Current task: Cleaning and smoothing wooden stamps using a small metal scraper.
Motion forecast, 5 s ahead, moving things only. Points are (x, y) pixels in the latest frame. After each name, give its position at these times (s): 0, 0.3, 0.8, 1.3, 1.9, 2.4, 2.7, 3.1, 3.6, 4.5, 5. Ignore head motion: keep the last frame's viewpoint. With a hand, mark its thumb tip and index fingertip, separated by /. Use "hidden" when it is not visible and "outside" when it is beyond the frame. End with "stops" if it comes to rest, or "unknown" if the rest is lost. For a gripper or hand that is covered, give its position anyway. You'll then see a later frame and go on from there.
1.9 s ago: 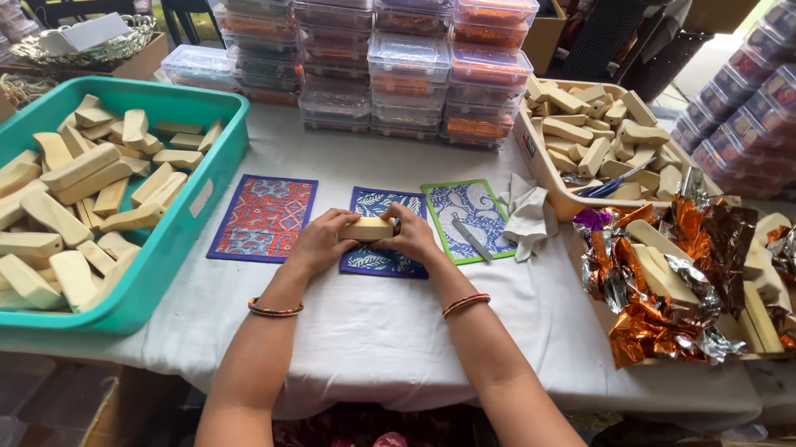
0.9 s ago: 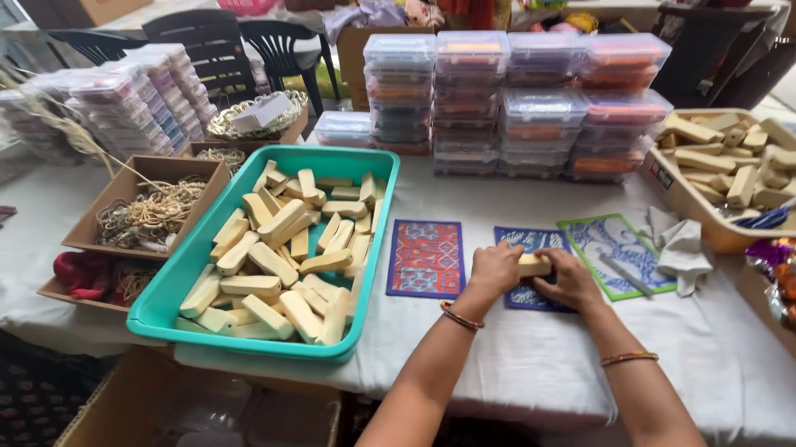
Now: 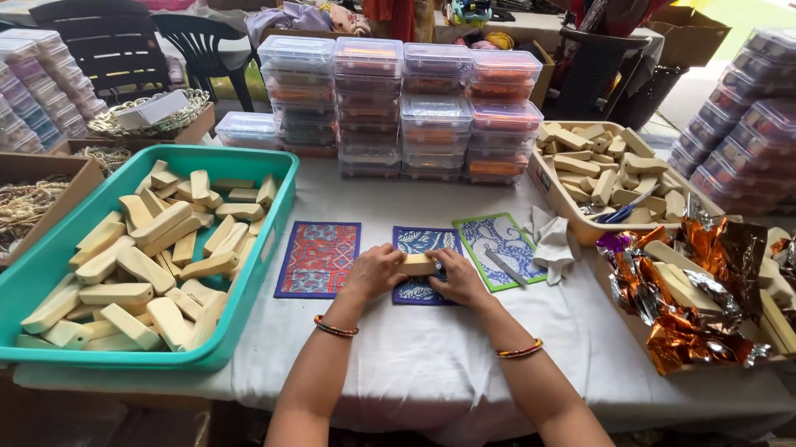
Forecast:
pale wooden stamp block: (414, 264) (417, 270) (426, 267) (425, 262) (419, 246) (407, 244) (413, 248) (416, 251) (421, 248) (420, 248) (420, 255)
small flat metal scraper: (504, 266) (504, 266) (504, 266) (493, 262) (491, 251) (491, 232) (462, 246) (419, 256) (420, 257) (419, 254) (416, 251)
left hand: (406, 280)/(402, 264) (405, 278)/(404, 261) (414, 275)/(418, 251) (424, 277)/(418, 255) (418, 254)/(420, 236) (396, 227)/(411, 224) (401, 233)/(414, 234) (402, 241)/(420, 234) (412, 240)/(422, 228) (407, 242)/(418, 227) (408, 249)/(418, 234)
right hand: (431, 279)/(427, 252) (431, 282)/(430, 261) (437, 280)/(438, 260) (496, 254)/(510, 252) (503, 243)/(508, 245) (503, 235)/(498, 236) (466, 242)/(466, 239) (430, 266)/(435, 256) (435, 260)/(443, 258) (437, 263)/(439, 261) (429, 265)/(436, 264)

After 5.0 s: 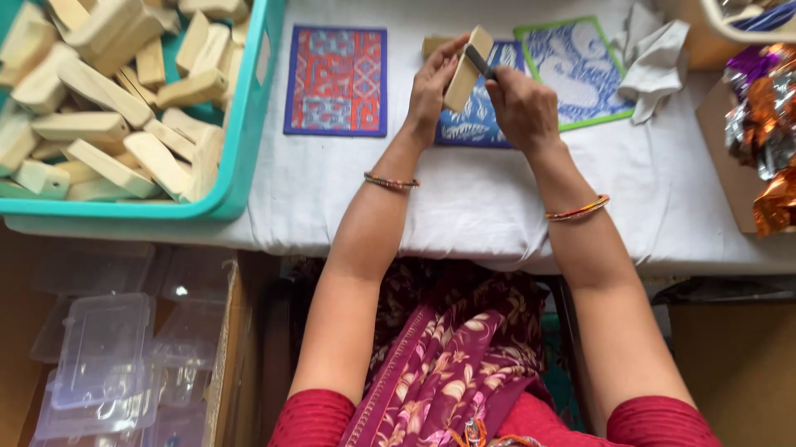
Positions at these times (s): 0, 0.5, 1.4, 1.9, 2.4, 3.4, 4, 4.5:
pale wooden stamp block: (468, 70) (472, 57) (458, 60) (449, 55) (442, 63) (435, 64) (448, 64) (457, 61)
small flat metal scraper: (481, 65) (493, 52) (472, 62) (477, 71) (470, 78) (459, 77) (477, 51) (482, 44)
left hand: (451, 60)/(467, 35) (457, 45)/(475, 19) (432, 32)/(459, 27) (447, 48)/(451, 33) (439, 60)/(441, 50) (432, 57)/(434, 46) (400, 31)/(451, 27) (407, 31)/(461, 29)
right hand: (483, 86)/(492, 84) (494, 73)/(502, 68) (487, 74)/(495, 70) (527, 55)/(531, 42) (525, 55)/(521, 36) (468, 92)/(473, 68) (482, 72)/(491, 63) (489, 69)/(496, 62)

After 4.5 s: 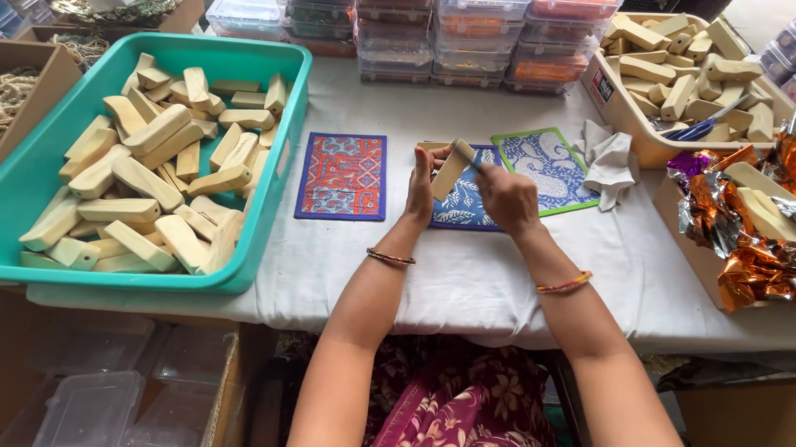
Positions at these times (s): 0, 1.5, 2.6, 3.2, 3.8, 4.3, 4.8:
small flat metal scraper: (470, 159) (463, 165) (450, 182) (466, 164) (455, 174) (465, 167) (460, 173)
left hand: (415, 149)/(454, 149) (427, 152)/(443, 139) (439, 159)/(456, 145) stops
right hand: (476, 176)/(481, 172) (467, 178)/(475, 176) (462, 195)/(471, 190) (472, 177)/(477, 175) (466, 186)/(474, 188) (469, 179)/(475, 177) (465, 188)/(475, 184)

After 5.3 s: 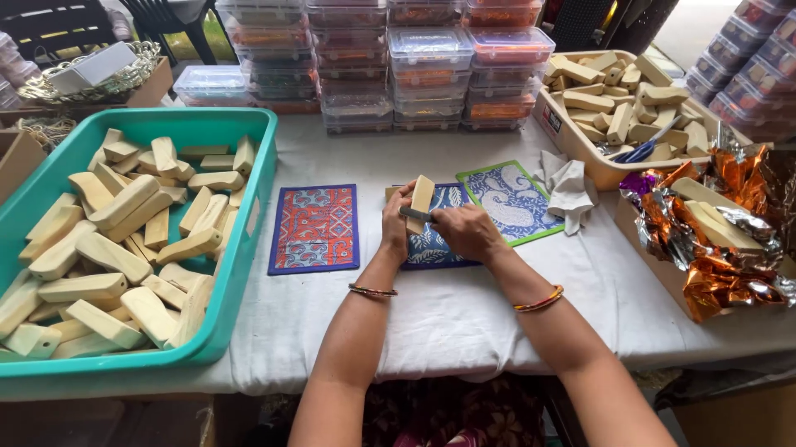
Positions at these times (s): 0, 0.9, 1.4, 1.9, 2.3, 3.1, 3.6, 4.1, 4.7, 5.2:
pale wooden stamp block: (419, 204) (414, 206) (411, 206) (413, 204) (419, 210) (425, 245) stops
pale wooden stamp block: (397, 192) (397, 192) (397, 192) (397, 192) (397, 192) (403, 198) (406, 209) stops
small flat metal scraper: (418, 215) (421, 215) (428, 202) (432, 193) (444, 177) (463, 175) (425, 200) (421, 209) (417, 216) (420, 216)
left hand: (404, 196)/(416, 179) (407, 191)/(416, 177) (407, 193)/(418, 180) (408, 194)/(417, 181) (417, 198)/(424, 185) (419, 202)/(410, 191) (397, 183)/(410, 174) (402, 193)/(410, 177) (401, 196)/(411, 175) (402, 201)/(413, 181)
right hand: (433, 225)/(438, 216) (431, 225)/(436, 217) (436, 211)/(439, 211) (437, 206)/(444, 204) (452, 194)/(456, 192) (466, 187)/(467, 189) (436, 210)/(442, 206) (432, 216)/(437, 216) (430, 224)/(437, 223) (430, 221)/(439, 222)

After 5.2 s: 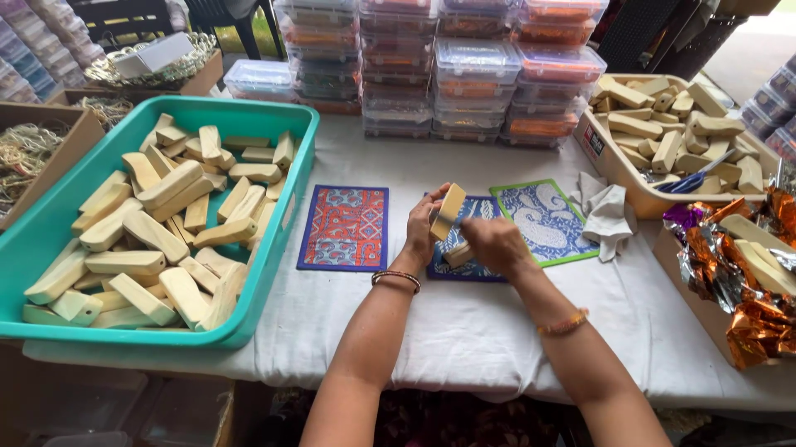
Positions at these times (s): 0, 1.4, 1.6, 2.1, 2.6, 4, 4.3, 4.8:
small flat metal scraper: (453, 221) (455, 215) (446, 220) (459, 211) (469, 186) (465, 199) (478, 187) (470, 192)
left hand: (436, 205)/(449, 186) (439, 200)/(448, 184) (436, 198)/(446, 181) (434, 197)/(446, 183) (420, 185)/(448, 182) (440, 196)/(449, 184) (434, 186)/(448, 182) (433, 192)/(448, 191)
right hand: (462, 227)/(472, 229) (462, 223)/(466, 226) (459, 229)/(464, 224) (467, 217)/(472, 224) (477, 205)/(479, 204) (471, 210)/(478, 218) (485, 204)/(490, 207) (477, 208)/(484, 216)

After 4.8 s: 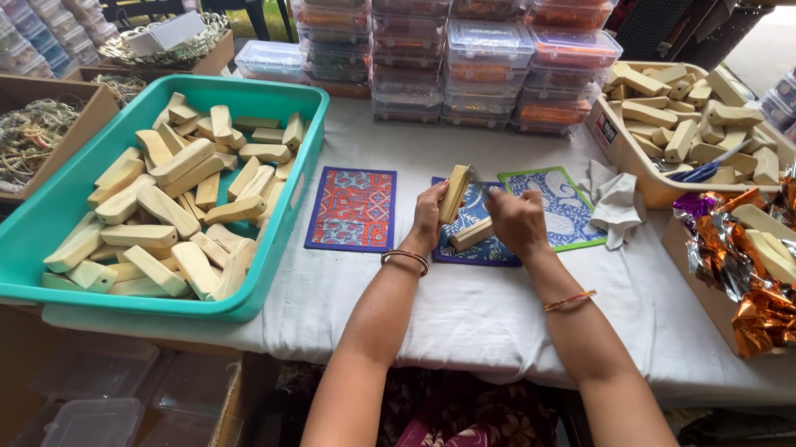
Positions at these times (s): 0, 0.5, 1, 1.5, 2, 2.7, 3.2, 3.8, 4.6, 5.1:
pale wooden stamp block: (474, 233) (474, 233) (474, 233) (474, 233) (474, 233) (474, 233) (467, 215) (459, 193) (474, 230) (476, 226)
pale wooden stamp block: (455, 194) (455, 194) (452, 195) (452, 194) (456, 197) (461, 198) (487, 214) (469, 207) stops
small flat metal scraper: (480, 183) (487, 178) (474, 193) (458, 201) (460, 211) (466, 204) (508, 170) (479, 188) (495, 176) (490, 180)
left hand: (443, 181)/(458, 181) (441, 173)/(458, 172) (444, 180)/(454, 166) (444, 180)/(454, 167) (446, 184)/(459, 172) (453, 184)/(463, 174) (485, 233)/(476, 217) (450, 182)/(463, 167) (481, 220)/(471, 201) (477, 222)/(469, 206)
right hand: (487, 198)/(494, 207) (494, 193)/(499, 194) (478, 205)/(486, 209) (474, 209)/(481, 209) (470, 213)/(478, 216) (476, 209)/(482, 213) (508, 186)/(511, 189) (485, 201)/(491, 200) (501, 193)/(505, 191) (497, 196)/(501, 194)

